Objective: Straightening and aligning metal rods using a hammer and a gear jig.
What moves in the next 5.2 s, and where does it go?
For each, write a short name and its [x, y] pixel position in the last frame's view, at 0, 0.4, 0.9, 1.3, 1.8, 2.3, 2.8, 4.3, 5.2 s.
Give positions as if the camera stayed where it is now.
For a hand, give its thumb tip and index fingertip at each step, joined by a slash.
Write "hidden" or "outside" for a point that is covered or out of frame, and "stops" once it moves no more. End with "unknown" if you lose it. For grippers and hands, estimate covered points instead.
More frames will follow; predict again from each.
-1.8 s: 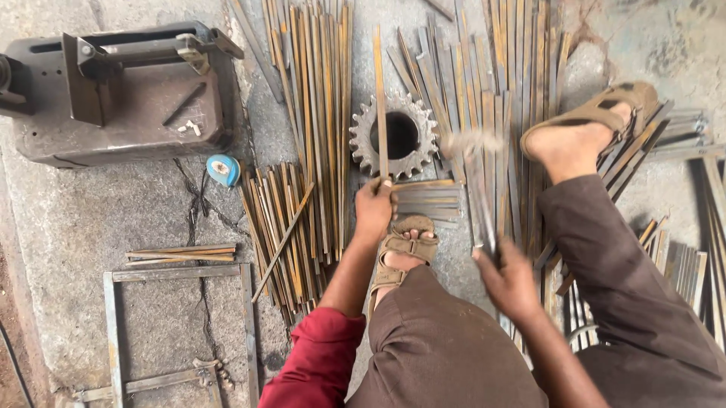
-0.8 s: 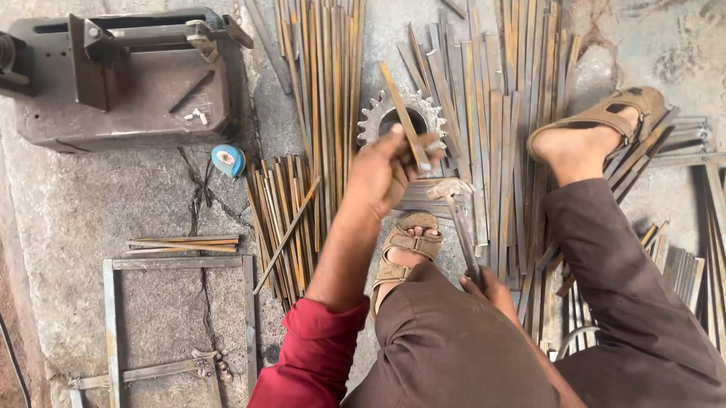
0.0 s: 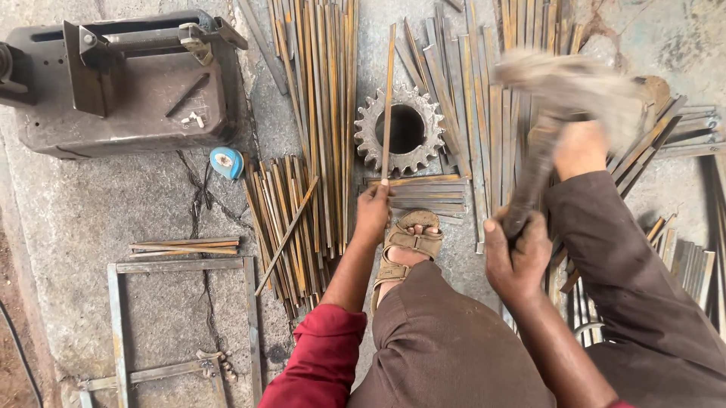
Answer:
claw hammer: [542, 147] [482, 148] [466, 231] [474, 209] [430, 162] [445, 129] [442, 140] [450, 187] [438, 149]
rusty flat metal bar: [388, 104] [392, 105] [398, 104] [387, 131] [387, 149] [392, 165] [389, 181] [397, 94] [392, 171]
left hand: [385, 183]/[393, 194] [387, 179]/[391, 191] [394, 118]/[411, 115] [385, 153]/[400, 158] [382, 226]/[375, 212] [384, 249]/[378, 235] [381, 256]/[367, 239] [390, 109]/[418, 100] [386, 235]/[397, 238]
right hand: [489, 219]/[500, 218] [459, 200]/[475, 193] [462, 276]/[469, 273] [472, 269]/[477, 264] [448, 200]/[463, 192] [462, 168]/[469, 169] [456, 182]/[467, 174] [450, 234]/[458, 239] [440, 206]/[457, 202]

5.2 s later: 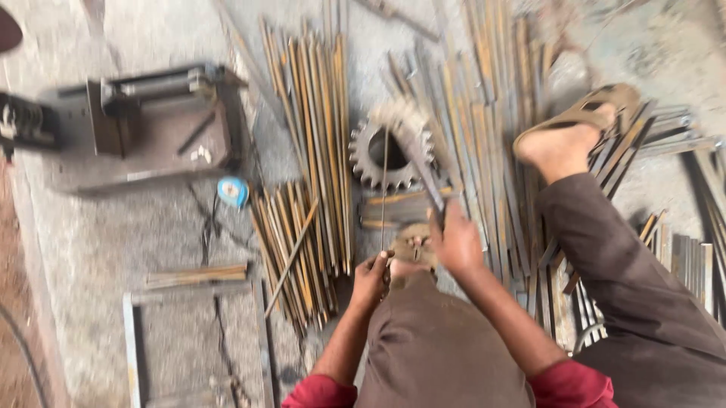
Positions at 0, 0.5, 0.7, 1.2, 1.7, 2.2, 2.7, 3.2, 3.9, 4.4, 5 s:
claw hammer: [422, 168] [472, 191] [458, 245] [468, 263] [468, 263] [458, 248] [457, 248] [458, 251] [510, 162] [595, 200] [452, 134]
rusty flat metal bar: [385, 193] [390, 189] [387, 171] [430, 213] [416, 178] [410, 129] [405, 128] [406, 130] [391, 189] [388, 195] [370, 195]
left hand: [384, 254]/[394, 256] [383, 269]/[376, 263] [378, 240]/[367, 234] [379, 220]/[379, 201] [415, 208]/[403, 206] [410, 147]/[421, 146] [403, 148]/[425, 140] [400, 147]/[426, 154] [385, 263]/[390, 265] [379, 267]/[383, 273] [368, 267]/[367, 266]
right hand: [430, 221]/[446, 216] [465, 247]/[474, 253] [462, 281]/[471, 288] [455, 246]/[458, 229] [447, 198]/[438, 193] [456, 278]/[469, 256] [458, 279]/[470, 257] [446, 277]/[451, 276] [485, 212]/[503, 194] [546, 215]/[552, 206] [444, 165]/[462, 147]

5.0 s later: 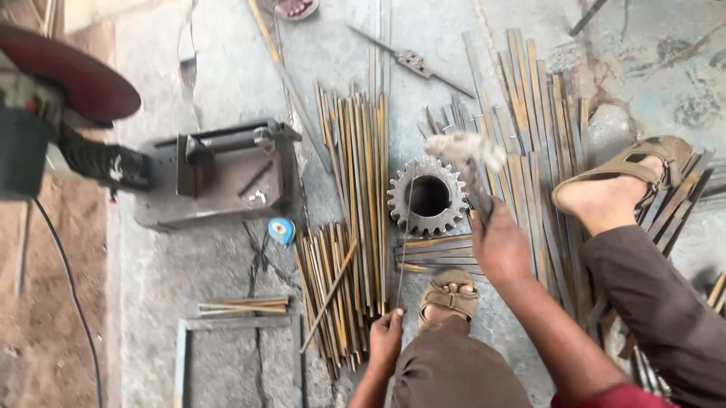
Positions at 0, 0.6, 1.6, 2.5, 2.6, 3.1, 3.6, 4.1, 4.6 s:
claw hammer: [476, 187] [487, 218] [488, 292] [483, 296] [483, 297] [484, 298] [482, 299] [486, 285] [479, 234]
rusty flat metal bar: [405, 240] [400, 240] [423, 172] [417, 168] [416, 168] [413, 168] [410, 172] [403, 186] [426, 162]
left hand: [400, 310]/[399, 310] [392, 313]/[398, 313] [421, 185]/[440, 190] [414, 185]/[443, 180] [410, 184]/[444, 181] [418, 190]/[435, 201] [407, 188]/[451, 184] [421, 256]/[424, 252] [422, 229]/[427, 240]
right hand: [474, 215]/[492, 198] [493, 253]/[508, 231] [490, 328]/[500, 336] [485, 330]/[496, 336] [485, 329]/[495, 335] [487, 330]/[496, 337] [485, 330]/[494, 338] [491, 326]/[495, 329] [483, 257]/[493, 239]

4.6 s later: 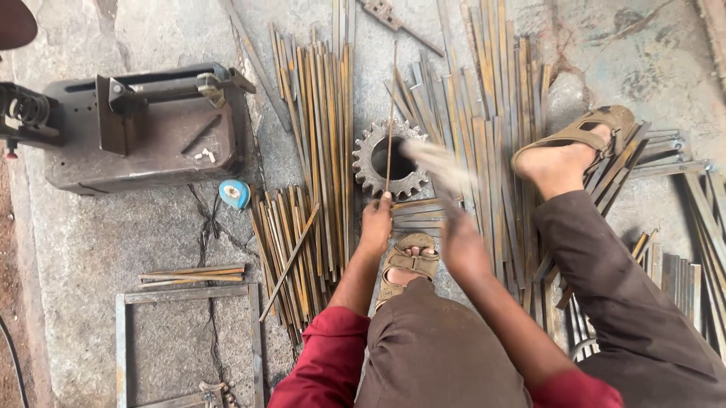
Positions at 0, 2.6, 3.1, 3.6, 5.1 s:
claw hammer: [447, 198] [442, 265] [442, 265] hidden [453, 247]
grey flat metal bar with rusty end: hidden [601, 189] [713, 250] [720, 206] [387, 144]
right hand: [450, 221]/[460, 204] [569, 225]/[572, 222] [658, 308]/[664, 315] [708, 233]/[696, 224] [452, 271]/[451, 268]

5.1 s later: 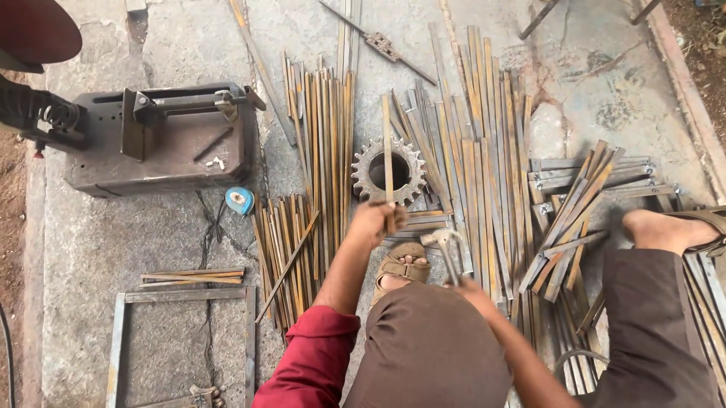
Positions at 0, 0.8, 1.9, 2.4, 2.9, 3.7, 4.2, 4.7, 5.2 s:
claw hammer: [449, 263] [443, 172] [463, 254] [423, 183] [445, 153] [441, 208] [441, 217] stops
grey flat metal bar with rusty end: [388, 161] [398, 141] [399, 136] [393, 164] [392, 206] [392, 170] [403, 130] [402, 130] [401, 139]
left hand: [389, 198]/[395, 199] [379, 211]/[378, 220] [395, 149]/[408, 154] [386, 234]/[389, 240] [382, 279]/[385, 287] [389, 239]/[389, 236] [399, 143]/[410, 144] [399, 138]/[422, 137] [400, 157]/[415, 159]
right hand: [447, 287]/[446, 285] [431, 210]/[449, 201] [460, 287]/[468, 288] [434, 217]/[443, 216] [443, 186]/[458, 178] [445, 242]/[453, 239] [443, 252]/[455, 249] stops

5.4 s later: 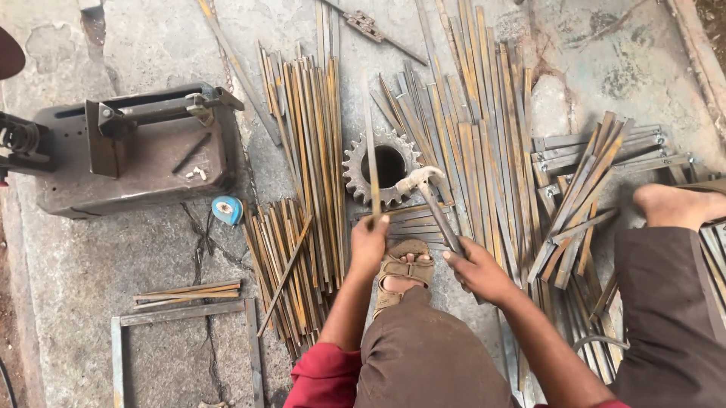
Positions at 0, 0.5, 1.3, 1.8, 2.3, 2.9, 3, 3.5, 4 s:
claw hammer: [440, 218] [420, 199] [399, 198] [429, 222] [433, 221] [435, 174] [423, 181] [392, 194] [428, 226]
grey flat metal bar with rusty end: [372, 153] [360, 128] [358, 137] [367, 141] [375, 149] [361, 147] [359, 149] [356, 154] [362, 149]
left hand: [380, 217]/[383, 217] [357, 202]/[369, 217] [357, 207]/[372, 219] [366, 156]/[377, 167] [377, 168]/[387, 177] [357, 226]/[358, 230] [357, 228]/[357, 232] [354, 227]/[351, 231] [363, 165]/[377, 171]
right hand: [444, 258]/[446, 256] [417, 226]/[433, 211] [418, 238]/[427, 236] [442, 261]/[453, 258] [437, 260]/[450, 257] [429, 219]/[441, 207] [420, 214]/[431, 204] [410, 233]/[419, 225] [435, 264]/[446, 263]

